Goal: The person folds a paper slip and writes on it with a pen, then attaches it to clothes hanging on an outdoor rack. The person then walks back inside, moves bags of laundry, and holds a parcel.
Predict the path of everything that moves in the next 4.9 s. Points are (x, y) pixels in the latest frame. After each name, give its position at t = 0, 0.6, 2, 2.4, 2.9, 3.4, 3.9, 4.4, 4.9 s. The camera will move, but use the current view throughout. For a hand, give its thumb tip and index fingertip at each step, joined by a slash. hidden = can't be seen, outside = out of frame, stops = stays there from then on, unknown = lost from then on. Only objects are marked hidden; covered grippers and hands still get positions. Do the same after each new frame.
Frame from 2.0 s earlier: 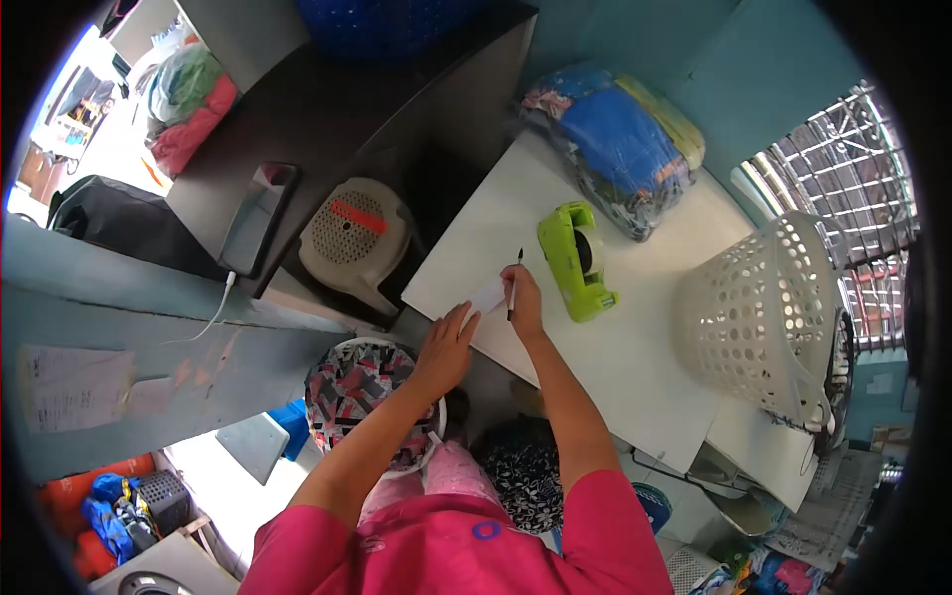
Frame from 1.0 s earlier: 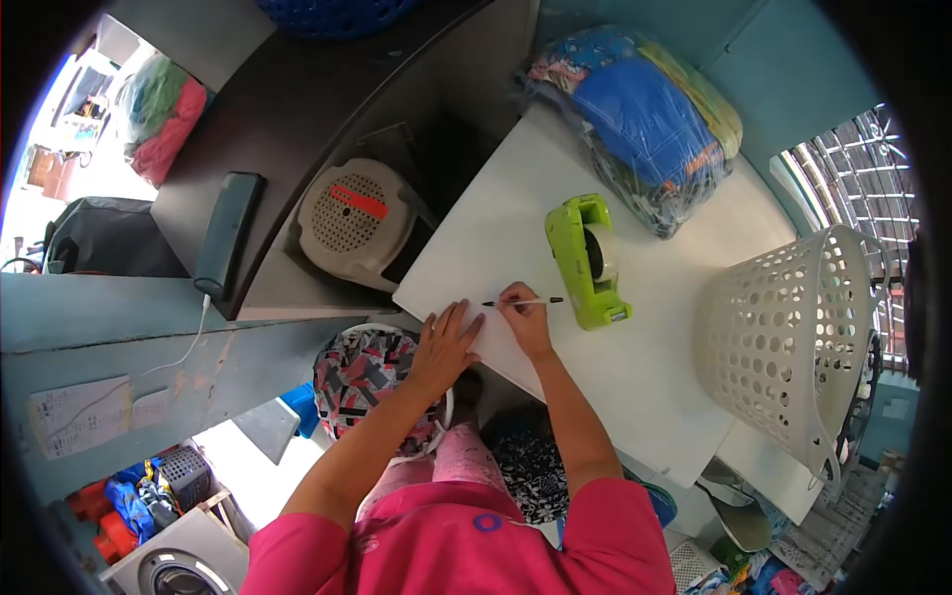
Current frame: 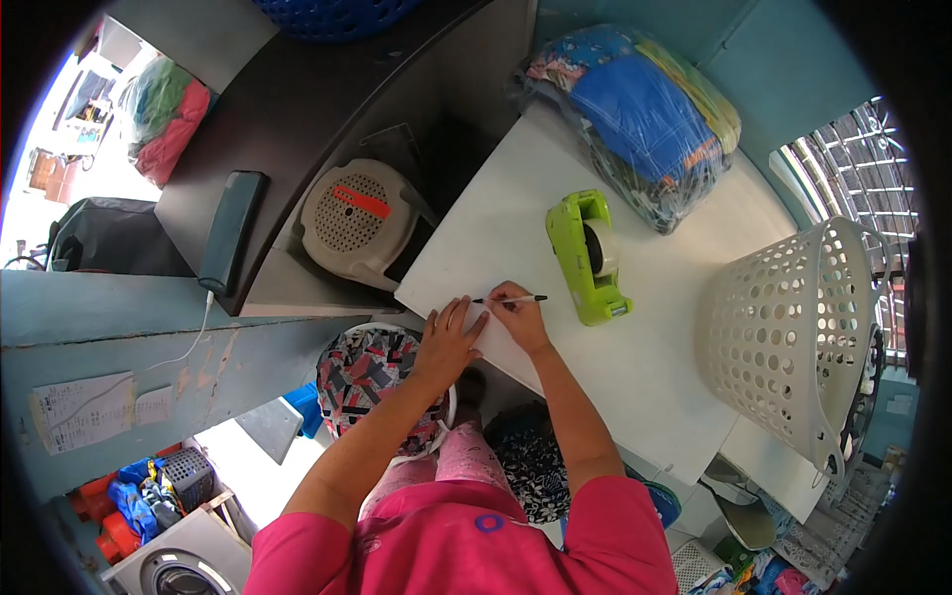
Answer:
white paper slip: hidden (482, 302) hidden hidden hidden (485, 299) (472, 297) (445, 325) (417, 353)
black and white pen: (510, 299) (523, 294) (529, 292) (528, 290) (533, 288) (545, 294) (640, 366) (647, 366) (655, 367)
right hand: (491, 305)/(493, 303) (499, 301)/(500, 299) (505, 295)/(507, 293) (506, 294)/(508, 292) (510, 289)/(513, 291) (525, 292)/(527, 292) (631, 359)/(646, 347) (643, 308)/(648, 302) (630, 304)/(625, 304)

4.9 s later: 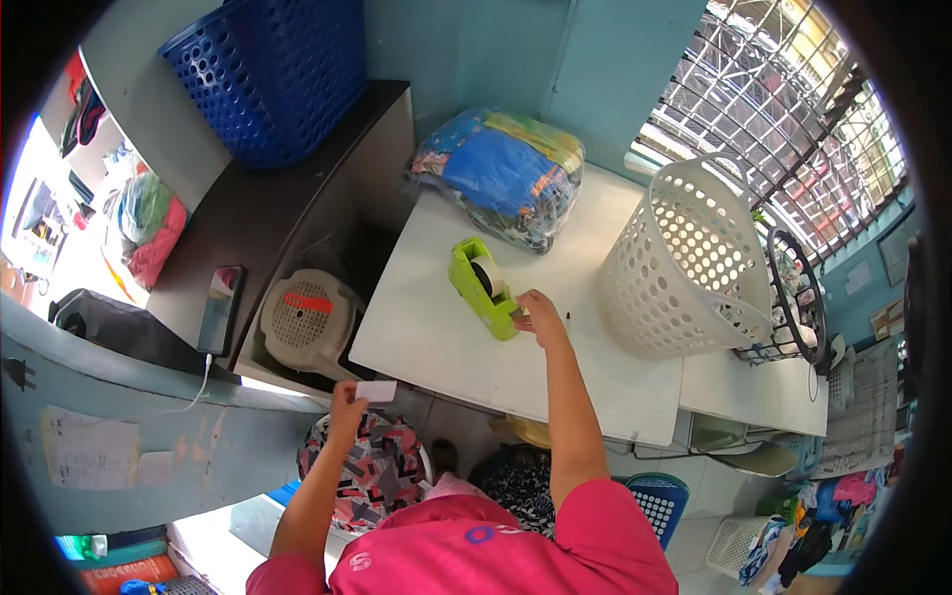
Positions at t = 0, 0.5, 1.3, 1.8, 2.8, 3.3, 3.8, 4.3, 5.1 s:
white paper slip: (375, 391) (334, 443) outside outside outside outside (121, 578) (94, 505) (61, 408)
left hand: (366, 400)/(357, 385) (327, 449)/(313, 435) outside outside unknown
right hand: (518, 300)/(517, 304) (529, 331)/(526, 337) (337, 536)/(343, 530) outside outside outside (107, 544)/(110, 540) (93, 505)/(97, 503) (60, 407)/(60, 404)

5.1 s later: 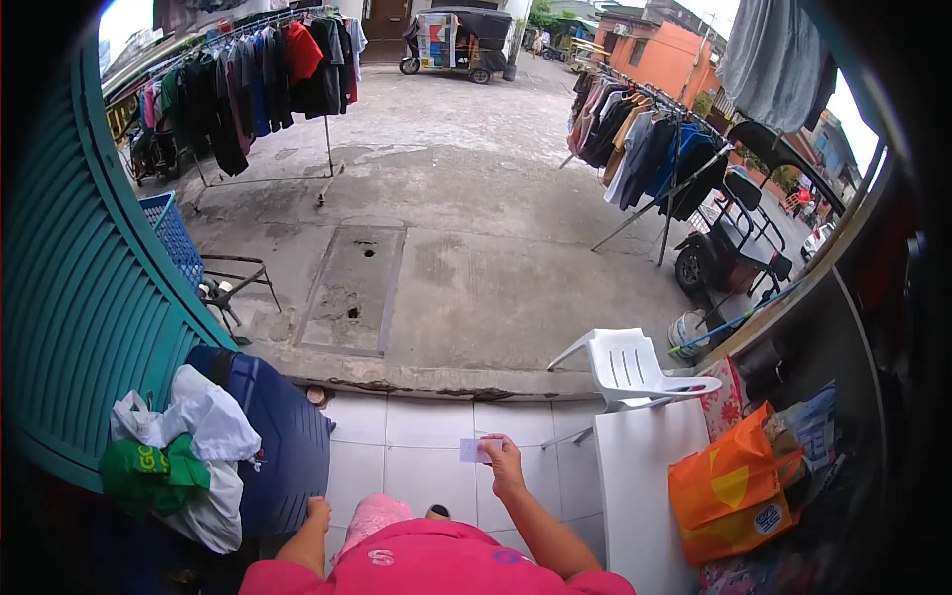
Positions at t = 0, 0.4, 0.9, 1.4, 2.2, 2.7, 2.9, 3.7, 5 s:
white paper slip: (478, 449) (428, 337) (378, 232) (365, 169) (308, 126) (289, 105) (276, 93) (246, 23) (248, 22)
piece of clear tape: hidden hidden hidden hidden (302, 132) (281, 107) (265, 85) hidden hidden
left hand: (325, 499)/(326, 497) (327, 419)/(326, 418) (364, 223)/(374, 235) (354, 165)/(357, 169) (298, 129)/(306, 131) (281, 106)/(279, 106) (266, 85)/(265, 84) (251, 12)/(252, 7) (251, 10)/(251, 3)
right hand: (481, 445)/(485, 440) (430, 333)/(432, 330) (381, 226)/(378, 227) (363, 166)/(360, 168) (308, 126)/(308, 126) (288, 105)/(287, 105) (274, 92)/(274, 92) (249, 20)/(248, 19) (252, 15)/(250, 14)

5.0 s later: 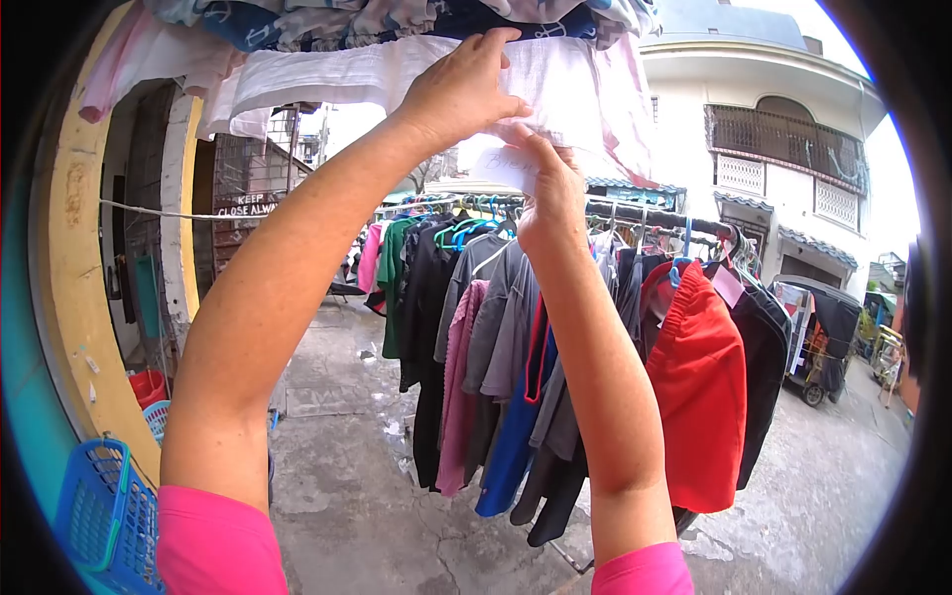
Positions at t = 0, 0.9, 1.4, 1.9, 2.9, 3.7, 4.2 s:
white paper slip: (507, 167) (508, 168) (544, 154) (540, 162) (490, 183) (498, 178) (498, 178)
left hand: (521, 93)/(516, 47) (519, 106)/(517, 113) (511, 102)/(493, 99) (517, 112)/(510, 121) (512, 114)/(508, 128) (358, 259)/(389, 246) (338, 560)/(341, 556)
right hand: (521, 127)/(521, 123) (525, 127)/(518, 128) (518, 118)/(509, 119) (517, 132)/(517, 131) (497, 142)/(497, 140) (561, 341)/(528, 339) outside

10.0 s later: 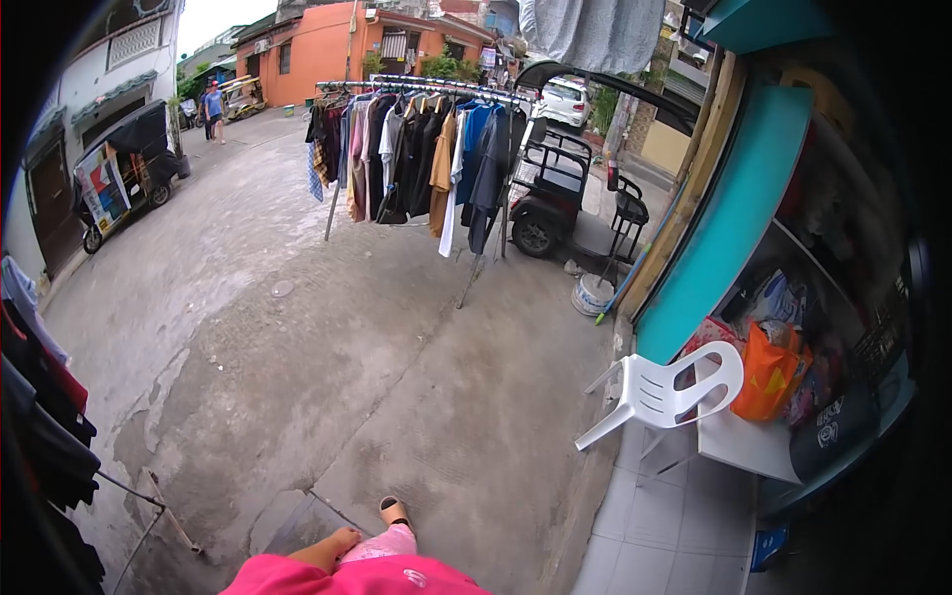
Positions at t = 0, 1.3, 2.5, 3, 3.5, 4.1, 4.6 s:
white shirt on a hanger: (452, 193) (452, 193) (473, 164) (479, 153) (470, 147) (465, 144) (451, 125)

